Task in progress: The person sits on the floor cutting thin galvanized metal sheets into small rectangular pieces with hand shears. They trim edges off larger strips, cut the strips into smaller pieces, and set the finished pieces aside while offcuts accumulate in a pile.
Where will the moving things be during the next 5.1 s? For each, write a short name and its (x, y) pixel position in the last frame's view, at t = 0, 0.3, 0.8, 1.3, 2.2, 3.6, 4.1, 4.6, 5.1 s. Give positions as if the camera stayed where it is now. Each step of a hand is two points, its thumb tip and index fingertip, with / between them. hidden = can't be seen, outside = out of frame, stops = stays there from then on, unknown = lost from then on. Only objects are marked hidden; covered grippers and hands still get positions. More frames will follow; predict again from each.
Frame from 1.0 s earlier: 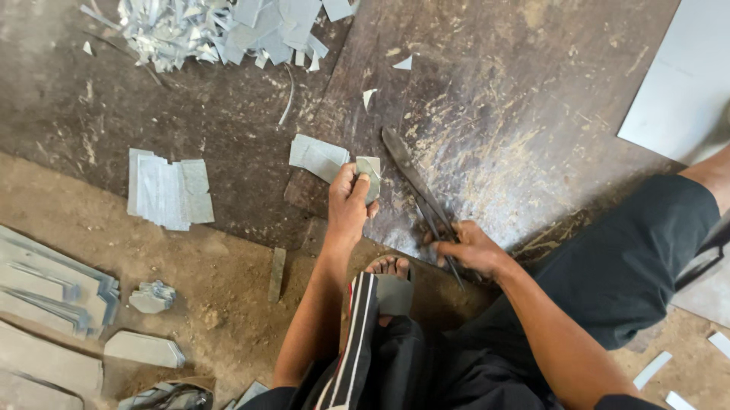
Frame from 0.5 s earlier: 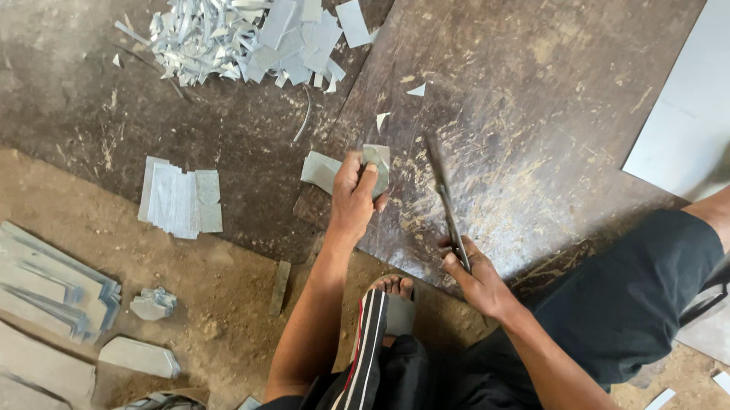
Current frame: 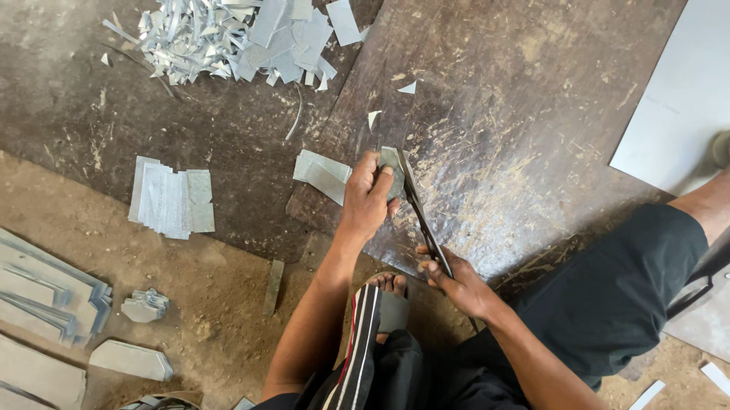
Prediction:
long dark metal hand shears: (422, 222) (422, 223) (421, 223) (414, 228) (405, 216) (439, 183) stops
small grey metal piece with template: (390, 172) (391, 169) (393, 173) (385, 178) (375, 178) (397, 207) (405, 210) stops
left hand: (389, 166)/(393, 168) (390, 167)/(393, 166) (392, 171)/(394, 168) (386, 178)/(388, 175) (374, 175)/(377, 172) (394, 206)/(400, 196) (400, 215)/(401, 202) (400, 216)/(411, 212) (394, 213)/(402, 206)
right hand: (428, 263)/(421, 251) (422, 267)/(417, 250) (427, 275)/(429, 271) (413, 266)/(411, 264) (410, 245)/(407, 239) (408, 203)/(411, 198) (414, 206)/(421, 206) (428, 209)/(427, 214) (410, 220)/(411, 225)

